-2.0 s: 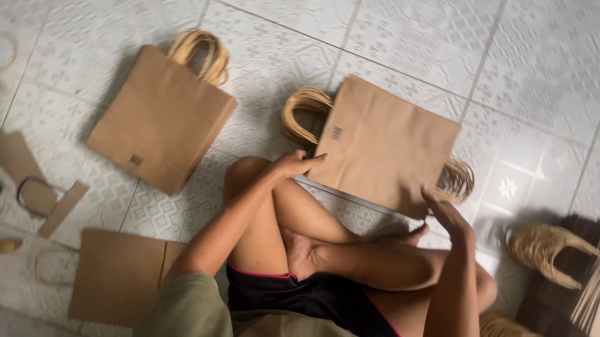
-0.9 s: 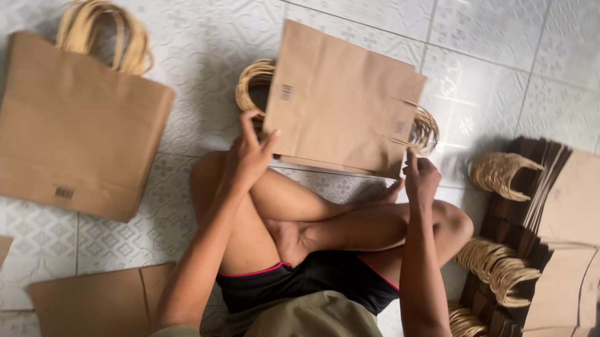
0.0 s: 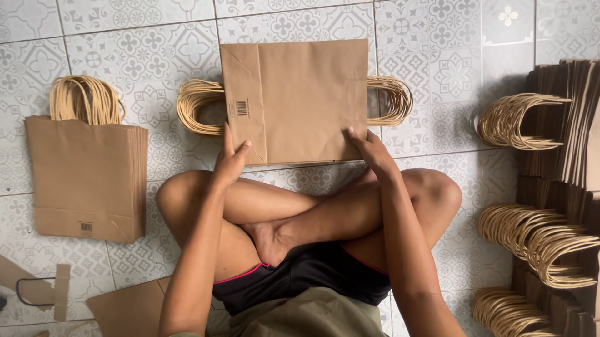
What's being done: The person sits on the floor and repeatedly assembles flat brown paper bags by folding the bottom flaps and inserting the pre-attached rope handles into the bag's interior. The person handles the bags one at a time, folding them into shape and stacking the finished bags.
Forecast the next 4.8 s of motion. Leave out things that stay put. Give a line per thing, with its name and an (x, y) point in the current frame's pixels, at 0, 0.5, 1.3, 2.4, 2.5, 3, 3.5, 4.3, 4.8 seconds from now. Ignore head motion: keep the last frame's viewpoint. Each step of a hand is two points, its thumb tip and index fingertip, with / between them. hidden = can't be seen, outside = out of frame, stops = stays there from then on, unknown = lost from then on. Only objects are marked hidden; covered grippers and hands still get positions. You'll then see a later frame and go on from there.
brown paper bag with rope handles: (296, 102) (317, 112) stops
brown paper bag with rope handles: (81, 178) (81, 178) (95, 212) (117, 303) (124, 323) outside outside outside outside
left hand: (249, 142)/(227, 123) (198, 163)/(172, 140) (103, 280)/(114, 272) (188, 331)/(172, 292) outside outside outside outside outside
right hand: (344, 126)/(354, 131) (372, 143)/(382, 147) (136, 185)/(131, 163) outside/(182, 273) outside/(215, 296) outside outside outside outside

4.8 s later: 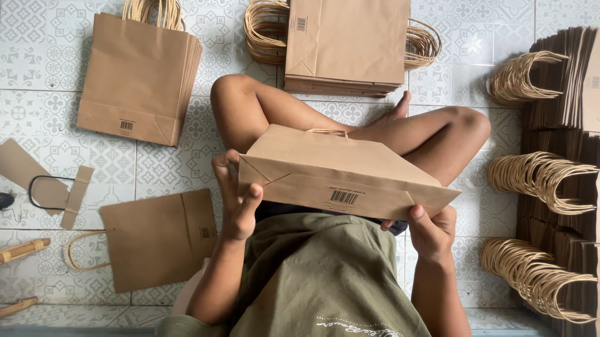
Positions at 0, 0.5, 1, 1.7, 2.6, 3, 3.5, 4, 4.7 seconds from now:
brown paper bag with rope handles: (342, 163) (345, 168) (340, 148) (323, 160) (340, 167) (329, 177) (329, 183) (342, 195) (345, 164)
left hand: (257, 185)/(242, 161) (270, 177)/(258, 201) (266, 180)/(256, 203) (271, 193)/(262, 199) (291, 159)/(289, 144) (275, 148)/(279, 147) (294, 157)/(290, 153) (289, 168)/(287, 163) (346, 241)/(356, 178)
right hand: (421, 209)/(402, 203) (468, 208)/(419, 204) (428, 199)/(431, 229) (380, 165)/(375, 147) (393, 160)/(398, 148) (401, 173)/(403, 167) (394, 209)/(359, 181) (357, 199)/(342, 182) (371, 176)/(354, 162)

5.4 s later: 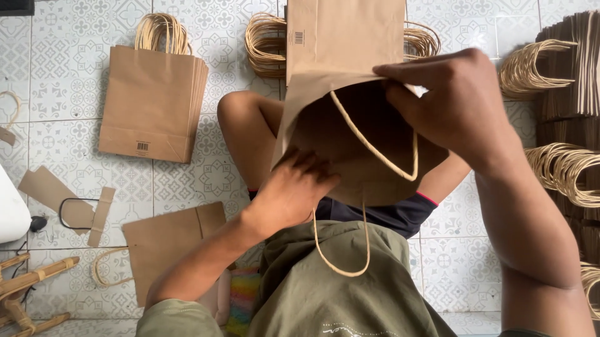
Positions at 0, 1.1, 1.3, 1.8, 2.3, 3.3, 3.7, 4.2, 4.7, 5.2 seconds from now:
brown paper bag with rope handles: (352, 140) (328, 123) (328, 117) (335, 66) (328, 49) (343, 35) (342, 41) (343, 42) (338, 43) (356, 43)
left hand: (319, 186)/(327, 179) (312, 86)/(286, 77) (310, 77)/(304, 22) (225, 57)/(228, 46) (279, 47)/(264, 35) (313, 21)/(289, 6) (310, 31)/(290, 13) (306, 37)/(289, 15) (310, 52)/(302, 28) (304, 63)/(296, 45)
right hand: (399, 81)/(384, 64) (373, 160)/(372, 93) (384, 104)/(375, 96) (414, 74)/(414, 65) (446, 21)/(438, 30) (398, 38)/(410, 31) (398, 41)/(408, 36) (394, 42)/(410, 28) (353, 61)/(355, 38) (362, 60)/(374, 44)

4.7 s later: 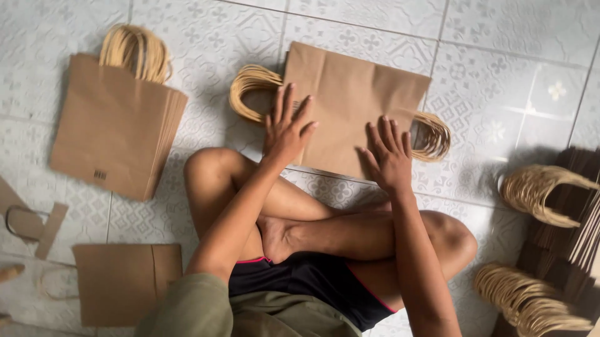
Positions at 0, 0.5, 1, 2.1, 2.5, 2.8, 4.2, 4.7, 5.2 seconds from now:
brown paper bag with rope handles: (352, 112) (379, 105) stops
brown paper bag with rope handles: (114, 126) (114, 126) (114, 126) (165, 185) (238, 309) outside (333, 322) (349, 325) (342, 321)
left hand: (316, 125)/(312, 98) (307, 133)/(302, 112) (126, 204)/(117, 200) (212, 259)/(208, 231) outside outside outside outside outside
right hand: (360, 149)/(369, 122) (372, 147)/(390, 131) (200, 136)/(197, 126) (235, 128)/(240, 112) outside/(305, 316) outside outside outside outside

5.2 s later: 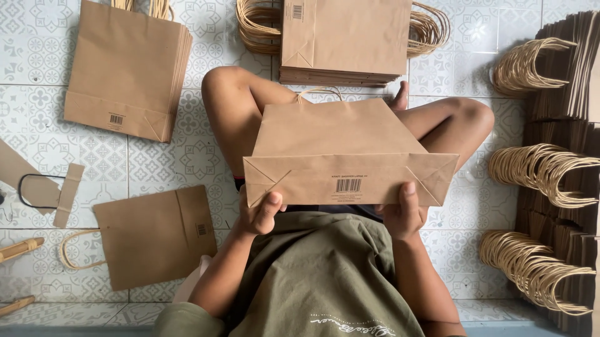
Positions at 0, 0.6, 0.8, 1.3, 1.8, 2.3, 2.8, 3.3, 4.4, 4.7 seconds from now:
brown paper bag with rope handles: (345, 148) (336, 149) (344, 148) (354, 148) (347, 140) (359, 95) (369, 85) outside (360, 41) (337, 59)
left hand: (274, 194)/(279, 194) (236, 187)/(265, 196) (246, 192)/(248, 177) (255, 137)/(257, 153) (254, 154)/(249, 162) (262, 130)/(249, 147) (269, 111)/(262, 132) (323, 69)/(309, 14) (343, 136)/(349, 89) (334, 129)/(338, 108)
right hand: (411, 182)/(385, 200) (437, 185)/(416, 204) (446, 193)/(431, 215) (437, 199)/(426, 202) (472, 153)/(411, 155) (445, 94)/(440, 94) (472, 72)/(468, 74) (435, 78)/(444, 47) (375, 112)/(368, 62) (366, 106)/(347, 101)

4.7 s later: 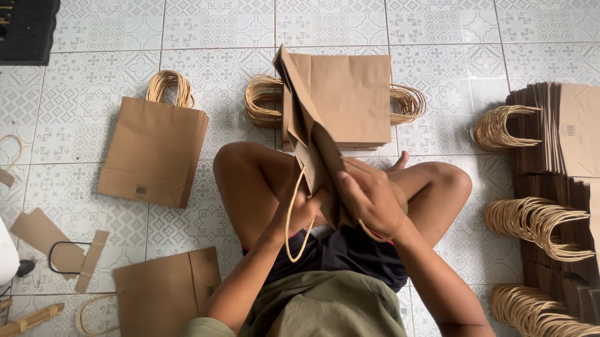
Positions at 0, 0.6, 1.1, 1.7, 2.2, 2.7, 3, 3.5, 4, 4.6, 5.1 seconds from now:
brown paper bag with rope handles: (317, 140) (343, 114) (362, 118) (360, 139) (367, 146) (357, 162) (360, 148) (365, 113) (326, 84) (316, 105) (316, 97)
left hand: (321, 193)/(323, 175) (297, 163)/(293, 164) (311, 162)/(328, 153) (321, 175)/(323, 170) (344, 161)/(346, 160) (310, 121)/(313, 120) (319, 113)/(319, 67) (284, 73)/(264, 32) (287, 129)/(271, 105) (276, 126)/(263, 103) (274, 105)/(269, 105)
right hand: (340, 174)/(327, 171) (400, 131)/(393, 84) (393, 85)/(377, 71) (406, 69)/(392, 54) (380, 101)/(369, 98) (411, 103)/(373, 122) (427, 152)/(405, 135) (437, 120)/(432, 117) (386, 95)/(387, 92) (422, 94)/(414, 102) (423, 86)/(414, 101)

